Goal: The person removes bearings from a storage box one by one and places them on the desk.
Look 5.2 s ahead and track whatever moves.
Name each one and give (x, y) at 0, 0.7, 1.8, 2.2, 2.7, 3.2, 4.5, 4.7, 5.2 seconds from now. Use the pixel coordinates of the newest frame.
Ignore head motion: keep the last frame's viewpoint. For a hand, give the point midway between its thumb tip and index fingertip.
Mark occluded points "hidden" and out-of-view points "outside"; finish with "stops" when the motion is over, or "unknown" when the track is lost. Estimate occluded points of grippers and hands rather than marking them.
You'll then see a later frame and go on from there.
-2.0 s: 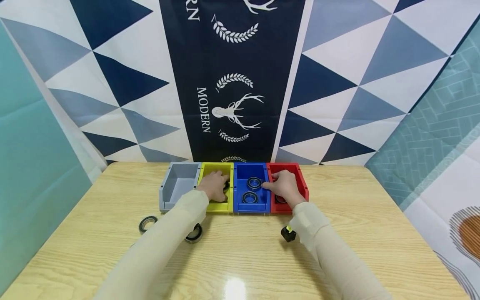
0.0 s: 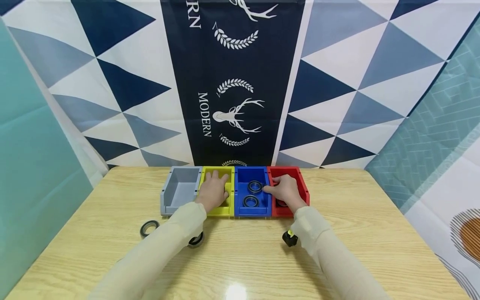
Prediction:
black and silver ring bearing: hidden (222, 194) (221, 212) (223, 223) (223, 233) (223, 234) (219, 234) stops
left hand: (236, 185) (234, 189) (234, 213) (234, 224) (235, 235) (234, 237) (225, 183) (216, 175) (210, 179)

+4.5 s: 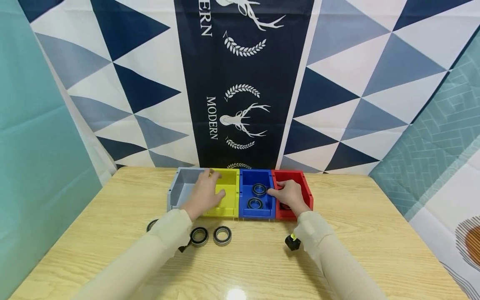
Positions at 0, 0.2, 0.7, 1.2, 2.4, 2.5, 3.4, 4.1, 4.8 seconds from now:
left hand: (230, 184) (222, 176) (215, 181) (217, 185) (215, 182) stops
right hand: (281, 188) (282, 188) (282, 187) (281, 188) (279, 190) (279, 187) (257, 194) (254, 200) (253, 203)

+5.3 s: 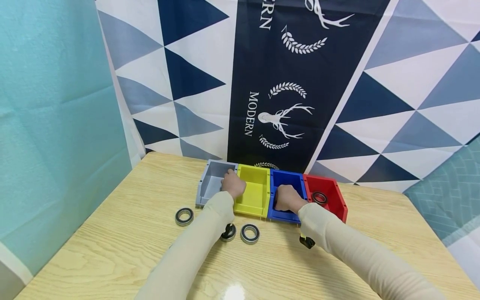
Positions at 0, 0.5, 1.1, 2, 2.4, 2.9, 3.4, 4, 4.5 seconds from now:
black and silver ring bearing: (279, 203) (279, 196) (280, 200) (284, 199) (285, 202) (289, 206) (291, 207) (291, 216) (287, 231)
right hand: (287, 204) (284, 205) (282, 203) (285, 199) (286, 203) (290, 206) (293, 206) (291, 215) (287, 230)

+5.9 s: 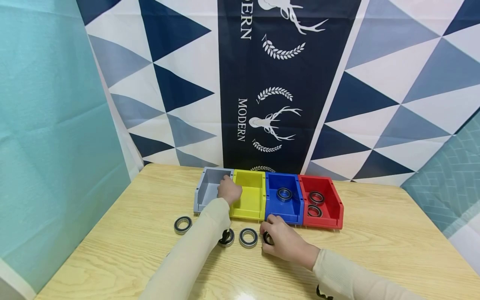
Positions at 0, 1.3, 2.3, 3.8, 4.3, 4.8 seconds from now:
right hand: (271, 240) (278, 245) (290, 205) (282, 197) stops

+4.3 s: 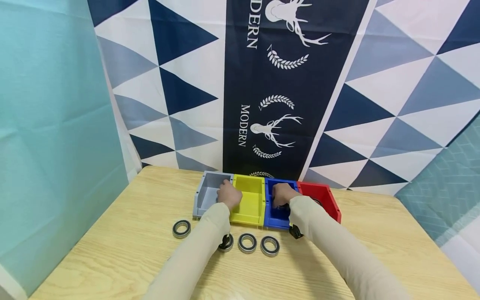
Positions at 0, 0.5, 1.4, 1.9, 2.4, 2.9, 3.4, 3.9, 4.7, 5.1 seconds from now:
black and silver ring bearing: (278, 200) (277, 199) (281, 209) (282, 220) (287, 234) (291, 243) (289, 245) stops
left hand: (241, 188) (240, 188) (241, 188) (240, 186) (240, 186) (240, 187) (241, 187) (240, 188) (263, 179) (276, 195)
right hand: (281, 203) (281, 204) (281, 212) (283, 222) (286, 237) (290, 245) (288, 248) (289, 249) (313, 228) (322, 212)

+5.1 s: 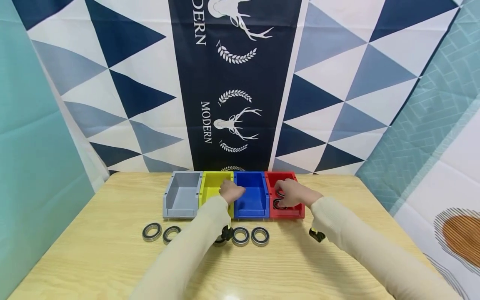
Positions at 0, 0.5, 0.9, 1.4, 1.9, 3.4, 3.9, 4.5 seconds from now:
black and silver ring bearing: (281, 204) (281, 204) (282, 204) hidden hidden (282, 203) (282, 211) (284, 224)

